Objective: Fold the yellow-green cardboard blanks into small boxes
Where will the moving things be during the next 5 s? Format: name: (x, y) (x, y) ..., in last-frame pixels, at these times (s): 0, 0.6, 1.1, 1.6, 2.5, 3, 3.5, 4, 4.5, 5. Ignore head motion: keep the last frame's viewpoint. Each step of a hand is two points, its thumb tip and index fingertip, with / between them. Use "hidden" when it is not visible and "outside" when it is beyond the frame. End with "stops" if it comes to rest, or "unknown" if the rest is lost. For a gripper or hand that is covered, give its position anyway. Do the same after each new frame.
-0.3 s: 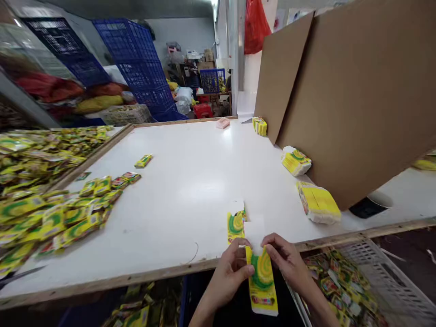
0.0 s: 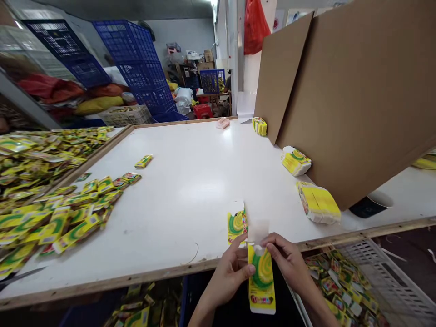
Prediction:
yellow-green cardboard box blank: (260, 276) (257, 262) (256, 266) (316, 258) hidden hidden hidden hidden hidden hidden
yellow-green cardboard box blank: (237, 224) (237, 224) (237, 224) (239, 226) (250, 252) (249, 255) (250, 255) (250, 263) (251, 267) (252, 270)
left hand: (257, 267)/(252, 235) (254, 261)/(256, 238) (255, 259)/(254, 238) (245, 251)/(243, 222) (240, 245)/(246, 232) (248, 252)/(254, 240) (250, 248)/(254, 237) (256, 263)/(257, 245) (261, 279)/(265, 253) (253, 270)/(260, 259)
right hand: (267, 245)/(262, 247) (262, 251)/(262, 238) (261, 251)/(260, 238) (302, 249)/(302, 247) (263, 247)/(260, 245) (257, 254)/(251, 250) (255, 254)/(255, 243) (257, 261)/(256, 263) (255, 267)/(252, 272) (254, 265)/(252, 270)

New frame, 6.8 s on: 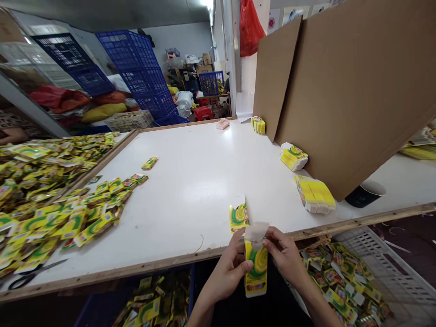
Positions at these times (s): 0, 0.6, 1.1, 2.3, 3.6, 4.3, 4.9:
yellow-green cardboard box blank: (238, 216) (238, 216) (238, 216) (241, 227) (249, 239) (250, 246) (253, 247)
left hand: (255, 262)/(248, 229) (259, 256)/(256, 232) (260, 257)/(260, 235) (232, 224)/(233, 221) (243, 233)/(235, 215) (249, 243)/(249, 227) (251, 242)/(251, 226)
right hand: (264, 239)/(257, 227) (260, 250)/(258, 234) (267, 240)/(262, 239) (250, 224)/(252, 222) (254, 231)/(256, 217) (260, 231)/(252, 231) (256, 240)/(253, 227)

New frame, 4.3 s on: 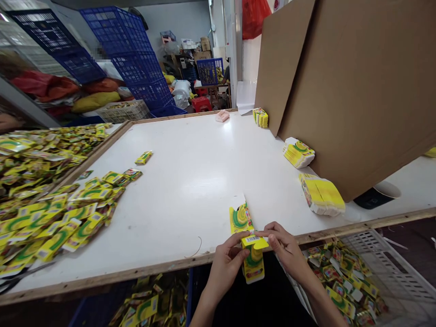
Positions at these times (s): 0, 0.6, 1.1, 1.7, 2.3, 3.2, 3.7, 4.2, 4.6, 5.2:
yellow-green cardboard box blank: (253, 256) (256, 256) (298, 255) hidden hidden hidden hidden hidden hidden hidden
yellow-green cardboard box blank: (240, 217) (240, 217) (240, 217) (248, 224) (248, 244) (255, 257) (256, 258) (256, 256) (255, 255) hidden
yellow-green cardboard box blank: hidden hidden hidden hidden hidden hidden (243, 219) (243, 219) (243, 219) (252, 224)
left hand: (251, 251)/(252, 233) (254, 250)/(253, 231) (263, 249)/(259, 224) (247, 236)/(243, 218) (240, 249)/(248, 238) (252, 252)/(248, 232) (255, 252)/(255, 234) (255, 251)/(254, 229) (256, 251)/(254, 230) (253, 241)/(249, 219)
right hand: (264, 239)/(254, 238) (258, 246)/(256, 232) (290, 245)/(291, 249) (256, 223)/(255, 222) (255, 238)/(253, 236) (263, 242)/(256, 228) (272, 236)/(259, 237) (259, 247)/(256, 230) (260, 245)/(257, 230) (287, 234)/(286, 228)

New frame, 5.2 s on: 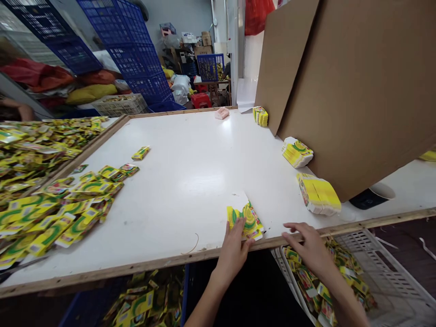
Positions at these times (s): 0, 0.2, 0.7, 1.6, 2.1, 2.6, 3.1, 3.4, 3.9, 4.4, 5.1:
yellow-green cardboard box blank: (249, 222) (251, 223) (248, 238) (255, 252) (256, 256) (256, 253) (257, 253) (266, 261) hidden hidden hidden
yellow-green cardboard box blank: hidden hidden hidden hidden (242, 217) (242, 217) (242, 217) (242, 217) (245, 221) (248, 223) (245, 227)
left hand: (250, 238)/(247, 217) (251, 240)/(249, 221) (241, 235)/(249, 223) (254, 251)/(247, 231) (255, 251)/(247, 220) (258, 252)/(257, 230) (258, 252)/(257, 229) (265, 256)/(264, 234) (252, 242)/(251, 220) (250, 242)/(247, 218) (231, 229)/(229, 220)
right hand: (284, 232)/(282, 226) (260, 223)/(259, 223) (257, 237)/(256, 234) (263, 240)/(257, 222) (267, 232)/(267, 213) (264, 241)/(258, 230) (260, 243)/(260, 230) (272, 239)/(270, 236) (262, 228)/(263, 223) (254, 227)/(252, 223) (254, 225)/(256, 222)

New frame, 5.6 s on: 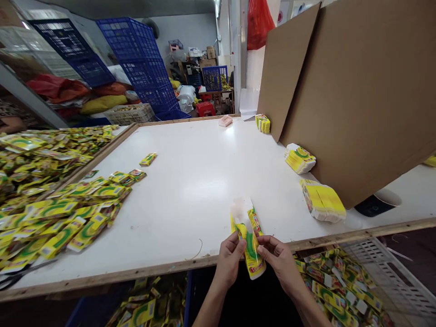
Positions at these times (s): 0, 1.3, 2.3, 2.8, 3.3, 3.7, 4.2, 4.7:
yellow-green cardboard box blank: (250, 247) (259, 261) (311, 253) hidden hidden hidden hidden hidden
yellow-green cardboard box blank: hidden (250, 222) (250, 222) (254, 225) (250, 244) (251, 249) (259, 250) (264, 270)
left hand: (247, 240)/(252, 230) (259, 260)/(258, 237) (260, 244)/(258, 222) (251, 248)/(252, 229) (244, 238)/(251, 227) (247, 237)/(253, 230) (253, 242)/(240, 222) (259, 264)/(254, 244)
right hand: (258, 247)/(255, 242) (268, 246)/(261, 237) (301, 250)/(303, 251) (261, 227)/(263, 227) (258, 243)/(256, 242) (260, 242)/(259, 246) (262, 241)/(264, 232) (266, 245)/(262, 246)

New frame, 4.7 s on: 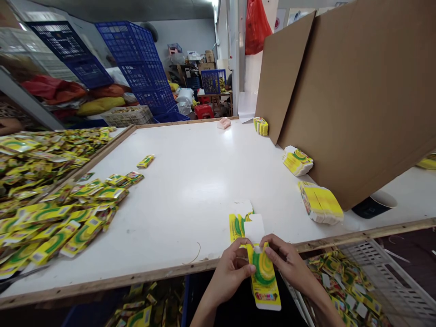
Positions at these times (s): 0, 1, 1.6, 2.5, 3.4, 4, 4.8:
yellow-green cardboard box blank: (263, 274) (259, 264) (259, 268) (275, 271) hidden hidden hidden
yellow-green cardboard box blank: (244, 222) (244, 222) (244, 222) (244, 222) (250, 235) (249, 246) (254, 256)
left hand: (258, 268)/(253, 248) (256, 258)/(256, 234) (257, 260)/(257, 239) (270, 267)/(271, 243) (242, 235)/(241, 224) (249, 242)/(254, 233) (253, 257)/(246, 227)
right hand: (265, 248)/(261, 249) (262, 250)/(260, 236) (266, 244)/(259, 240) (276, 248)/(275, 249) (265, 233)/(263, 230) (259, 245)/(255, 242) (264, 245)/(260, 224)

